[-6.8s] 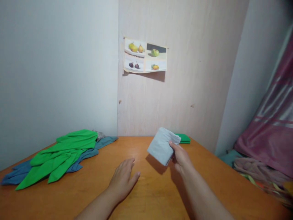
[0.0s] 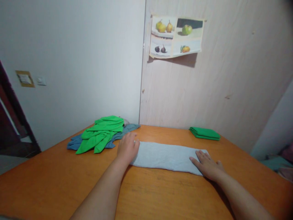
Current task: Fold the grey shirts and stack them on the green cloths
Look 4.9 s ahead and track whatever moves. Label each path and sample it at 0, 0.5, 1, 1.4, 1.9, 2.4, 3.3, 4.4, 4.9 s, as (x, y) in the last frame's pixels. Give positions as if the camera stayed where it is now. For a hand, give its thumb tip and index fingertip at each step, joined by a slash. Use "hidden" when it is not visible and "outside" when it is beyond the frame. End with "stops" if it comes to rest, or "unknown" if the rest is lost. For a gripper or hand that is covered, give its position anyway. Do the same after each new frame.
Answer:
light grey shirt: (165, 157) (167, 155) (165, 152) (165, 150) (168, 151) (170, 173) (170, 173) (172, 183) (173, 187)
left hand: (136, 141)/(136, 137) (140, 146)/(141, 140) (139, 144)/(143, 140) (139, 139)/(141, 138) (137, 143)/(139, 142) (120, 196)/(127, 197) (124, 192)/(129, 178) (100, 215)/(106, 213) (99, 217)/(106, 214)
right hand: (192, 158)/(196, 152) (193, 153)/(189, 144) (190, 148)/(188, 146) (192, 145)/(191, 144) (202, 151)/(199, 149) (235, 210)/(221, 196) (232, 202)/(218, 185) outside outside

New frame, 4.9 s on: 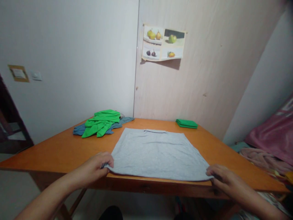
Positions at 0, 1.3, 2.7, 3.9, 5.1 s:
left hand: (106, 170)/(111, 170) (117, 159)/(110, 163) (150, 165)/(149, 162) (163, 172)/(167, 175) (164, 173)/(167, 175)
right hand: (214, 180)/(209, 178) (208, 163)/(213, 172) (179, 168)/(183, 170) (208, 153)/(211, 164) (216, 159)/(215, 162)

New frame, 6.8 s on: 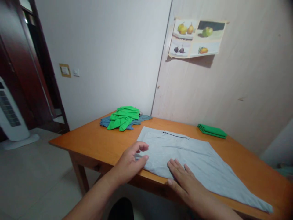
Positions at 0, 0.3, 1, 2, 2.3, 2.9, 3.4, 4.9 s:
light grey shirt: (181, 156) (178, 156) (177, 157) (178, 156) (178, 155) (178, 156) (177, 156) (175, 153)
left hand: (147, 158)/(148, 150) (130, 169)/(134, 161) (132, 153)/(133, 151) (139, 165)/(142, 167) (143, 166)/(146, 167) (152, 190)/(152, 163) (160, 199)/(159, 166) (153, 191)/(155, 164)
right hand: (168, 183)/(166, 164) (159, 179)/(158, 162) (158, 184)/(155, 164) (153, 163)/(155, 166) (153, 163)/(154, 164) (153, 174)/(152, 159) (159, 189)/(159, 166) (235, 196)/(232, 181)

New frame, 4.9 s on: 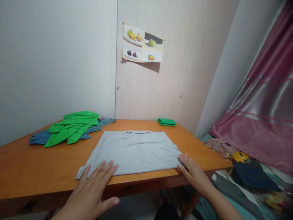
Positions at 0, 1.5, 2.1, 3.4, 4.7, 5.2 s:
light grey shirt: (136, 151) (137, 150) (138, 147) (138, 140) stops
left hand: (115, 198)/(117, 169) (91, 170)/(96, 167) (93, 159)/(95, 159) (109, 131)/(107, 132) (112, 129)/(112, 128) (121, 138)/(117, 133)
right hand: (179, 168)/(178, 158) (185, 167)/(183, 165) (182, 151)/(181, 153) (162, 131)/(164, 132) (165, 127)/(165, 130) (154, 137)/(157, 133)

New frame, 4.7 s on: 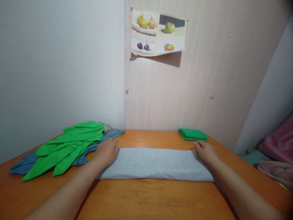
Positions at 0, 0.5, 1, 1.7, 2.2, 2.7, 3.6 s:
light grey shirt: (156, 164) (154, 167) (154, 186) (154, 188) (154, 190) (154, 188) (158, 188)
left hand: (119, 147)/(119, 144) (129, 163)/(126, 151) (134, 180)/(133, 162) (161, 213)/(153, 177) (149, 184)/(147, 169) (142, 166)/(142, 166) (154, 177)/(157, 169)
right hand: (193, 143)/(193, 147) (179, 161)/(181, 152) (175, 172)/(177, 160) (156, 184)/(159, 168) (159, 175)/(159, 166) (165, 166)/(163, 168) (164, 164)/(163, 165)

